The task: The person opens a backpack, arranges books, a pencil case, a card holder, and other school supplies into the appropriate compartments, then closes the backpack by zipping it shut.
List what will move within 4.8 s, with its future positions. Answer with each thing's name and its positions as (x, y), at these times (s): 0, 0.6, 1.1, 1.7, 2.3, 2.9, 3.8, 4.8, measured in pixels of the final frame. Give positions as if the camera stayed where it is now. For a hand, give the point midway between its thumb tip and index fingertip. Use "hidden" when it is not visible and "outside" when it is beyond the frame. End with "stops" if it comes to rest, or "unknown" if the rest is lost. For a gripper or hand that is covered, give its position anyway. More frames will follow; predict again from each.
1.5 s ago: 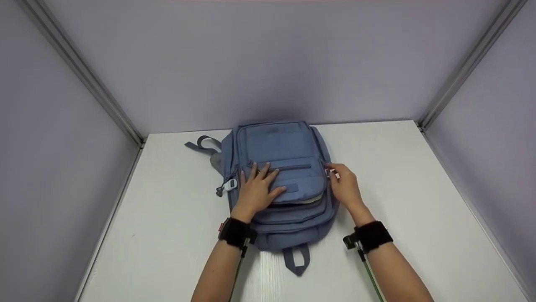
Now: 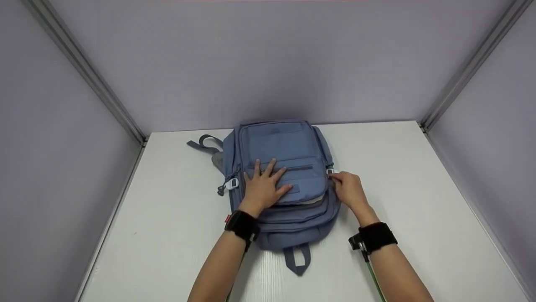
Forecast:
left hand: (287, 176) (287, 177) (287, 176) (283, 178) (289, 214) (296, 214) (290, 211) (255, 211)
right hand: (331, 177) (334, 193) (319, 206) (296, 215) (294, 218) (305, 204) stops

